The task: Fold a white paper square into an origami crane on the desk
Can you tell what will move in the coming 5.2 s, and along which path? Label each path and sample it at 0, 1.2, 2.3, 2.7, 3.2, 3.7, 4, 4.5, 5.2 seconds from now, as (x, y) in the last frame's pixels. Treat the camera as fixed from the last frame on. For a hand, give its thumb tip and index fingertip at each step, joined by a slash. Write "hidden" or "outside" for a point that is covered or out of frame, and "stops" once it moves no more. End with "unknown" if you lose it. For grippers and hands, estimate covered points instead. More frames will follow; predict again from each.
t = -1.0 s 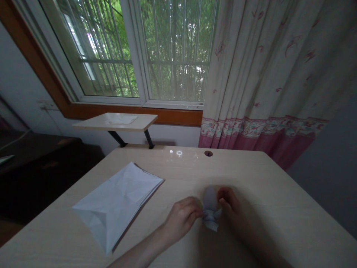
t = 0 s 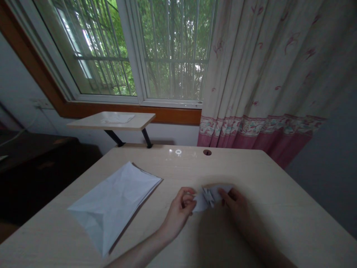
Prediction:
white origami crane: (209, 197) (220, 185) (255, 181) (256, 180) (253, 177) (253, 176) (256, 176) (261, 179) (261, 179)
left hand: (197, 203)/(193, 196) (203, 187)/(201, 190) (238, 177)/(237, 181) (240, 177)/(240, 175) (241, 177)/(242, 172) (242, 177)/(241, 167) (241, 177)/(240, 167) (220, 166)/(227, 157) (167, 171)/(173, 165)
right hand: (221, 190)/(224, 201) (236, 183)/(236, 189) (270, 177)/(272, 175) (272, 186)/(270, 176) (263, 183)/(259, 181) (261, 183)/(260, 177) (264, 183)/(265, 175) (265, 179)/(265, 170) (205, 177)/(200, 171)

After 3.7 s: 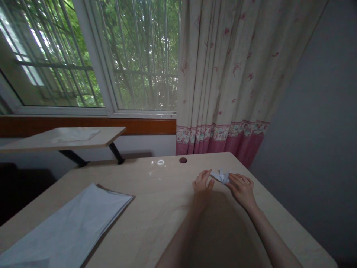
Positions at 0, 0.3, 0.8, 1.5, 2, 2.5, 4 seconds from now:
creased white paper square: (70, 228) (70, 228) (70, 228) (70, 228) (70, 228) (58, 234) (70, 209)
left hand: (212, 180)/(211, 171) (211, 180)/(210, 170) (191, 173)/(196, 164) (138, 188)/(145, 180) (126, 199)/(129, 190) (116, 207)/(121, 199) (113, 188)/(116, 179)
right hand: (228, 182)/(227, 177) (229, 182)/(230, 174) (226, 179)/(226, 171) (177, 186)/(172, 181) (162, 202)/(155, 197) (159, 203)/(153, 201) (165, 193)/(161, 192)

